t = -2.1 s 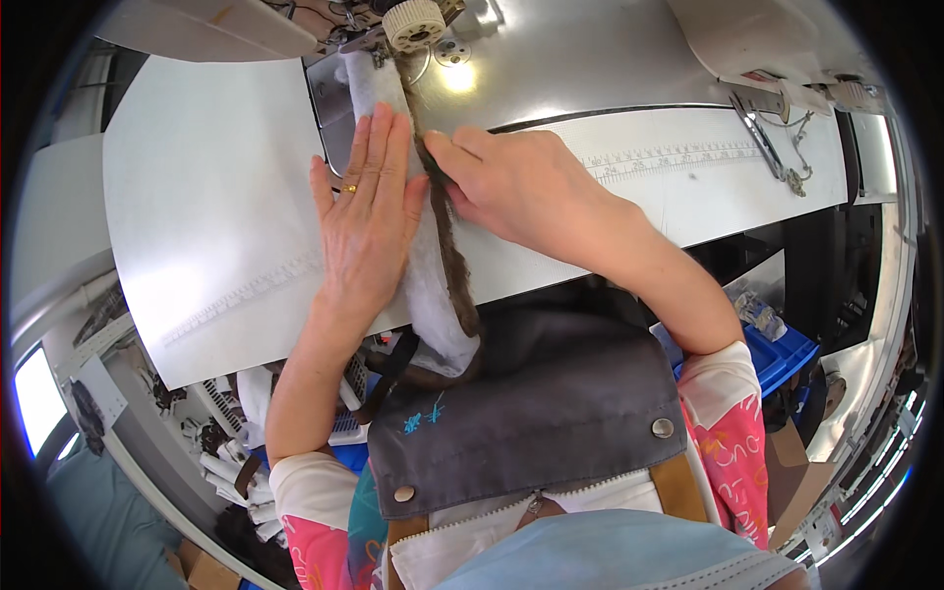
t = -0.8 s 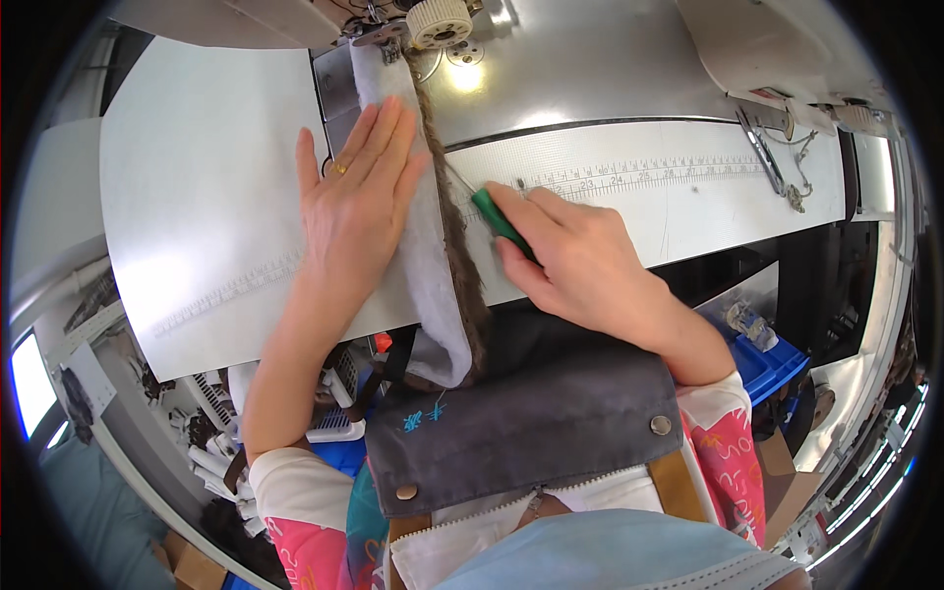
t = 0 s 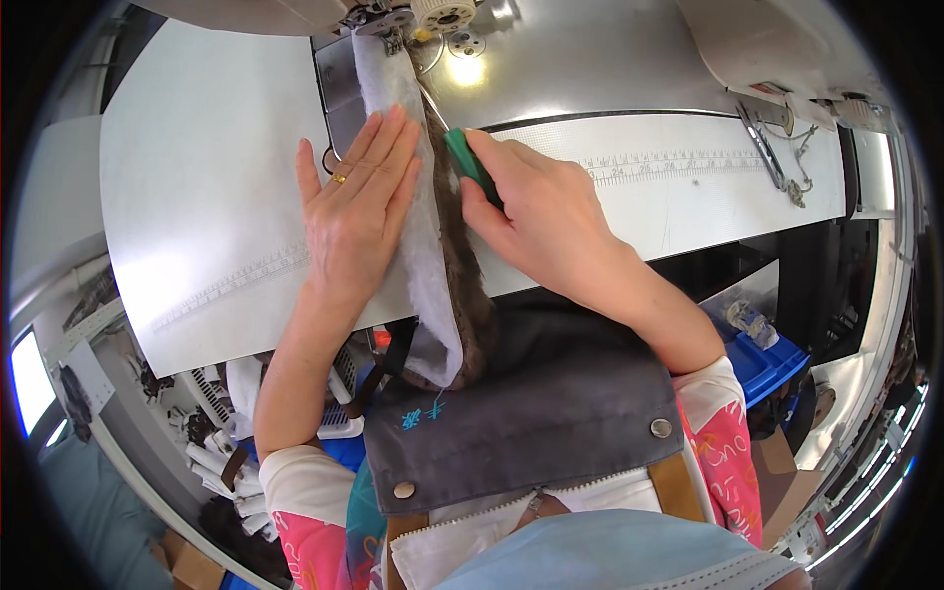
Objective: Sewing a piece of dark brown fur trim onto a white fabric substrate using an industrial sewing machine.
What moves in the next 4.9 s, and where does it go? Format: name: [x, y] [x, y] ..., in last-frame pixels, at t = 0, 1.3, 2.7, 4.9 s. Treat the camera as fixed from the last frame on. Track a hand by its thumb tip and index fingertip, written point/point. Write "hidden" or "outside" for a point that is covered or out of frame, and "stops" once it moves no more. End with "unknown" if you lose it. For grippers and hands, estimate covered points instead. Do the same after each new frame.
brown fur and white fabric strip with black ribbon: [428, 215] [418, 205] [425, 177] [427, 142]
green-handled awl: [459, 146] [498, 167] [455, 243] [463, 225]
left hand: [407, 165]/[411, 126] [404, 139]/[402, 102] [421, 186]/[417, 147] [413, 156]/[418, 110]
right hand: [472, 190]/[467, 145] [505, 212]/[507, 159] [494, 280]/[463, 220] [485, 246]/[463, 196]

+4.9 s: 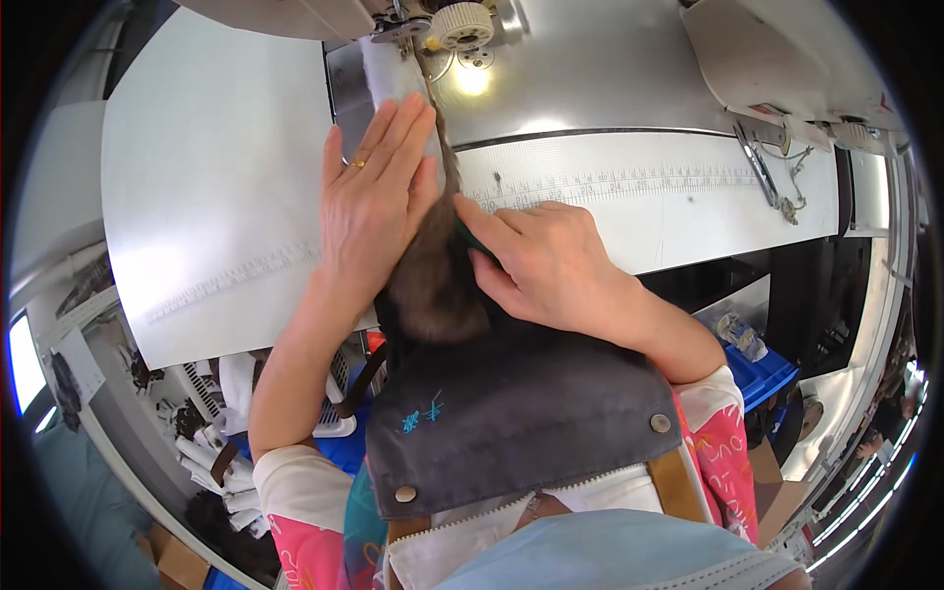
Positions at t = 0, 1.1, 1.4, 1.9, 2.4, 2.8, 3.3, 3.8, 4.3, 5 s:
brown fur and white fabric strip with black ribbon: [434, 147] [432, 157] [427, 146] [414, 106] [403, 71] [404, 112] [413, 124] [408, 101] stops
green-handled awl: [465, 230] [477, 275] [539, 291] [459, 236] [461, 205] [496, 217] [421, 336] [529, 242] [481, 204] [493, 144]
left hand: [419, 160]/[427, 115] [434, 183]/[434, 127] [431, 184]/[424, 130] [429, 186]/[427, 132] [420, 134]/[427, 95] [367, 114]/[398, 87] [376, 150]/[408, 106] [422, 181]/[429, 137] [427, 181]/[431, 147] [433, 206]/[437, 158]
right hand: [485, 252]/[466, 202] [509, 295]/[479, 252] [547, 305]/[525, 258] [491, 256]/[464, 211] [489, 226]/[462, 181] [521, 241]/[513, 204] [441, 307]/[442, 297] [506, 232]/[502, 176] [502, 240]/[494, 182] [506, 170]/[490, 114]

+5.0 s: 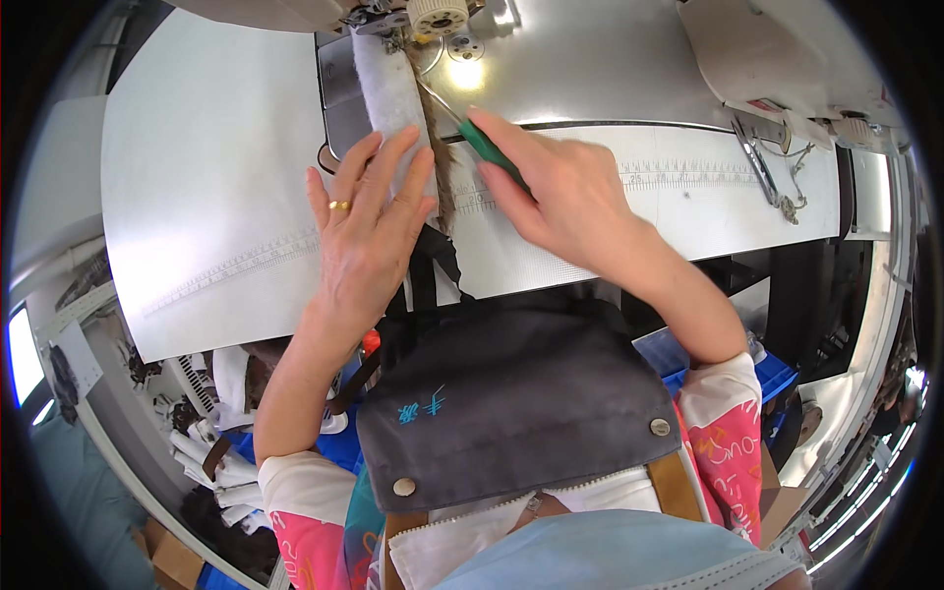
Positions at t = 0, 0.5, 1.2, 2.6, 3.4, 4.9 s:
brown fur and white fabric strip with black ribbon: [398, 100] [394, 100] [383, 72] [387, 77] [374, 51] [191, 474]
green-handled awl: [478, 140] [469, 125] [486, 115] [492, 122] [481, 85] [636, 39]
left hand: [419, 202]/[423, 154] [424, 207]/[426, 171] [405, 142]/[410, 109] [395, 150]/[402, 127] [369, 96]/[390, 77] [175, 461]/[159, 448]
right hand: [492, 166]/[475, 109] [515, 144]/[472, 98] [523, 142]/[485, 108] [535, 142]/[489, 110] [521, 104]/[481, 72] [652, 52]/[649, 32]

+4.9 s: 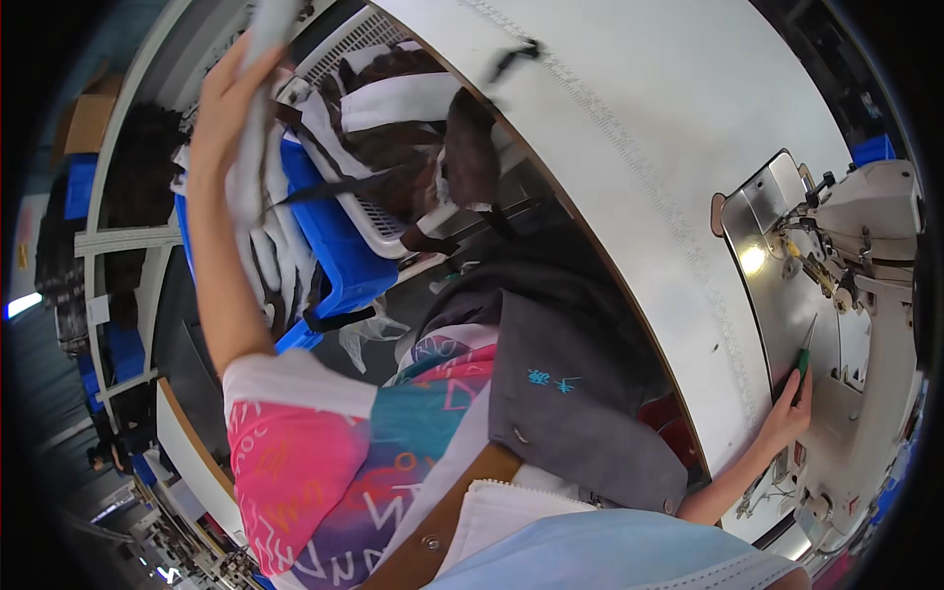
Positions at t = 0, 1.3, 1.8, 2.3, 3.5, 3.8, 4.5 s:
brown fur and white fabric strip with brown ribbon: hidden [777, 502] [730, 362] [724, 331] [671, 364] [666, 370] [653, 373]
right hand: [799, 373]/[806, 365] [879, 454]/[888, 415] [724, 374]/[730, 357] [657, 319]/[706, 297] [668, 348]/[684, 354] [664, 346]/[682, 351] [654, 350]/[669, 360]

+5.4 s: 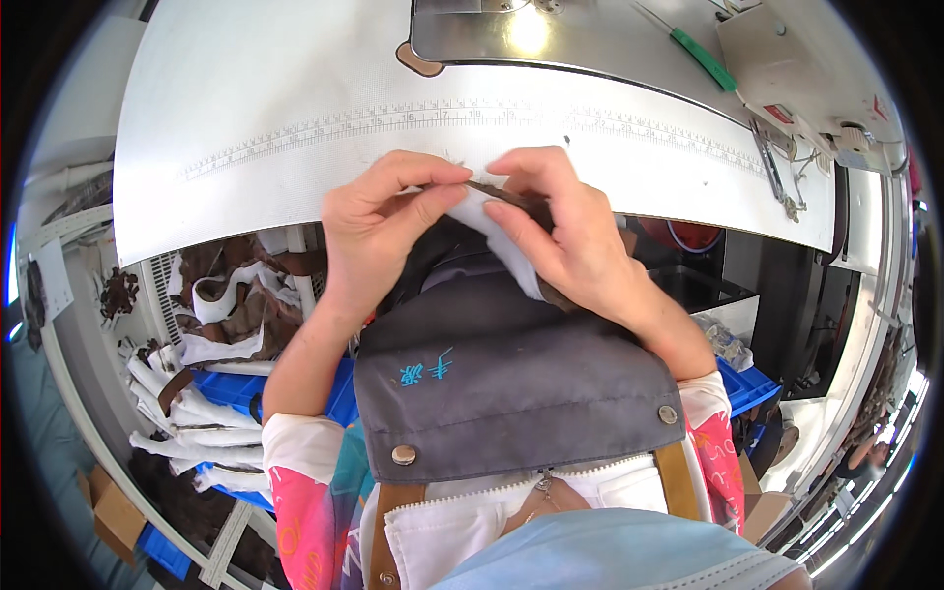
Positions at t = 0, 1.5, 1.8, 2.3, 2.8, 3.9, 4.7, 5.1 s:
brown fur and white fabric strip with brown ribbon: [513, 243] [488, 121] [490, 115] [490, 115] [501, 109] [456, 197] [481, 191] [465, 209]
left hand: [448, 195]/[456, 173] [435, 27]/[470, 8] [441, 13]/outside [452, 3]/outside [462, 4]/outside [443, 236]/[438, 192] [460, 266]/[465, 258] [470, 293]/[473, 291]
right hand: [500, 202]/[509, 180] [511, 50]/[506, 37] [511, 40]/[506, 29] [515, 30]/[511, 24] [528, 16]/[520, 7] [520, 128]/[520, 127] [604, 115]/[569, 123] [477, 54]/[463, 67]

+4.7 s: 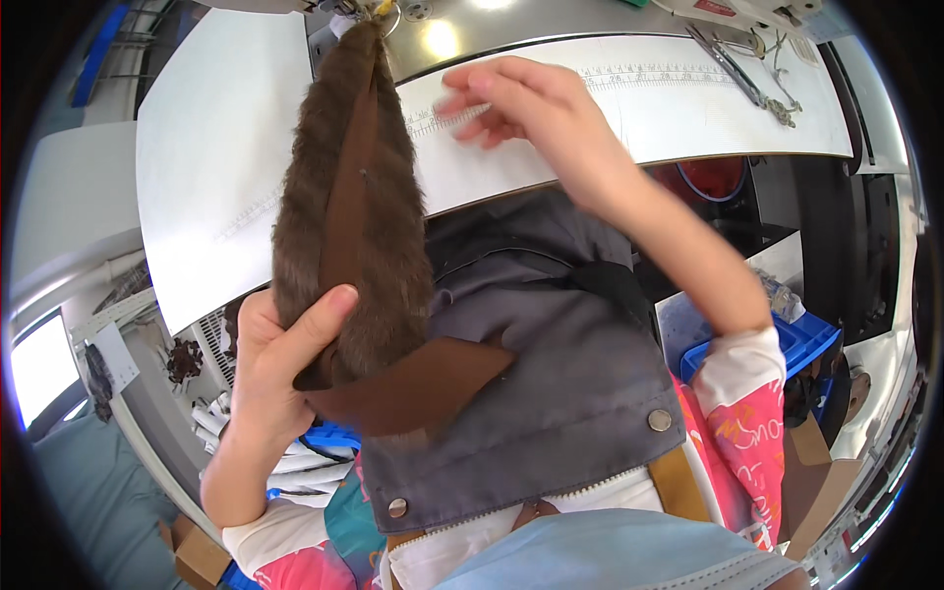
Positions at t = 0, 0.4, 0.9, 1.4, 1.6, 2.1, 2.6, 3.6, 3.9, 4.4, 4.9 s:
green-handled awl: [634, 3] [634, 3] [634, 3] [634, 3] [634, 3] [634, 3] [634, 3] outside [482, 71] [427, 93] [475, 126]
brown fur and white fabric strip with brown ribbon: [354, 221] [380, 234] [396, 255] [396, 223] [398, 212] [395, 205] [385, 204] [407, 202] [410, 204] [412, 207] [404, 204]
left hand: [345, 290]/[364, 280] [379, 309]/[396, 306] [432, 315]/[444, 330] [363, 69]/[369, 51] [397, 64]/[391, 33] [322, 78]/[333, 77] [355, 68]/[375, 81] [393, 106]/[386, 62] [392, 108]/[384, 65] [391, 109]/[383, 64] [384, 110]/[382, 70]
right hand: [456, 98]/[438, 121] [365, 91]/[361, 106] [400, 240]/[393, 240] [424, 244]/[430, 244] [411, 257]/[399, 262] [412, 256]/[407, 248] [411, 254]/[410, 249] [600, 4]/outside [488, 87]/[505, 62] [418, 113]/[422, 70] [483, 142]/[447, 96]

